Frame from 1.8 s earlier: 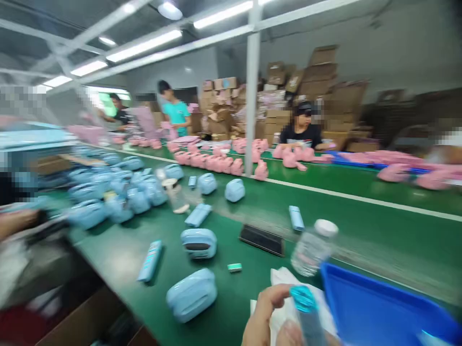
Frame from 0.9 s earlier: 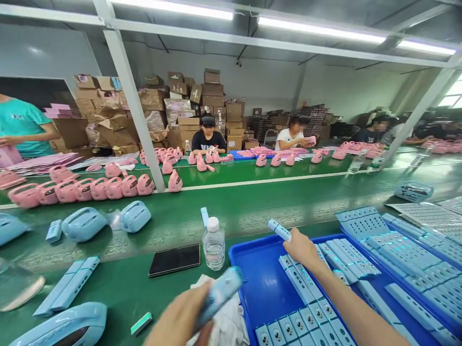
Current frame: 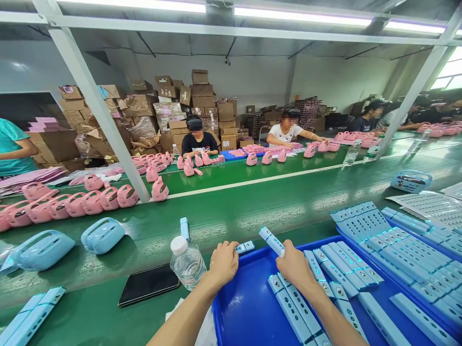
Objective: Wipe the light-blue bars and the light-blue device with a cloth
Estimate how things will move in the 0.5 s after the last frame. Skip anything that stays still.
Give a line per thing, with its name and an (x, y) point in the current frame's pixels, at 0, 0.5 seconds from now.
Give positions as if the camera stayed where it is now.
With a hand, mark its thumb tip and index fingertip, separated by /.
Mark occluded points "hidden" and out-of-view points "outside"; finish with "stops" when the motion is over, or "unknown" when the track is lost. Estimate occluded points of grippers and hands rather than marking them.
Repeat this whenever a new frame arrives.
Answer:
light-blue bar: (241, 249) (224, 261)
light-blue bar: (274, 243) (227, 332)
left hand: (238, 251)/(238, 245) outside/(221, 304)
right hand: (279, 252)/(280, 251) outside/(235, 336)

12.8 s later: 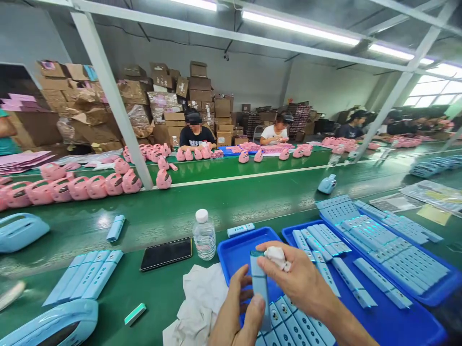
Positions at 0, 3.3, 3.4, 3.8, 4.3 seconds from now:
light-blue bar: (260, 288) (112, 281) stops
light-blue device with handle: (51, 326) (111, 325) (127, 321) (155, 314) (163, 325)
white wiping cloth: (276, 257) hidden hidden (195, 290) (202, 303)
left hand: (249, 285)/(245, 266) outside/(107, 299) outside/(126, 291) outside/(144, 290) outside/(157, 299)

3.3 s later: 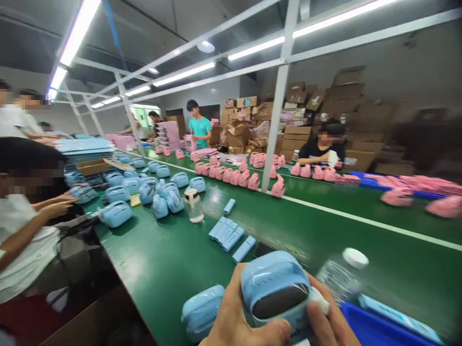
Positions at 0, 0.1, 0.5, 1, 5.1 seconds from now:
light-blue device with handle: (276, 293) (284, 301) (299, 319) (308, 339) outside
white wiping cloth: hidden hidden (348, 343) outside outside
left hand: (288, 332)/(273, 270) (306, 344)/(282, 275) outside/(298, 289) outside/(313, 310) outside/(323, 332)

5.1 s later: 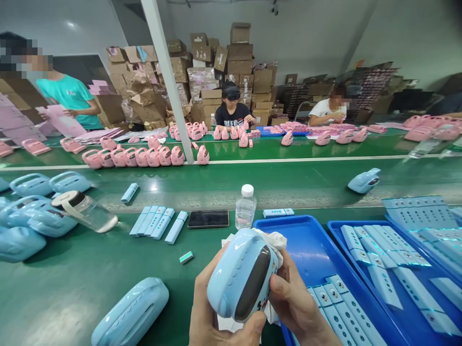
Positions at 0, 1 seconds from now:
light-blue device with handle: (242, 275) (229, 271)
white wiping cloth: (274, 250) (254, 250)
left hand: (265, 304)/(224, 259) (240, 274)/(225, 251)
right hand: (276, 277)/(263, 242) (244, 276)/(241, 246)

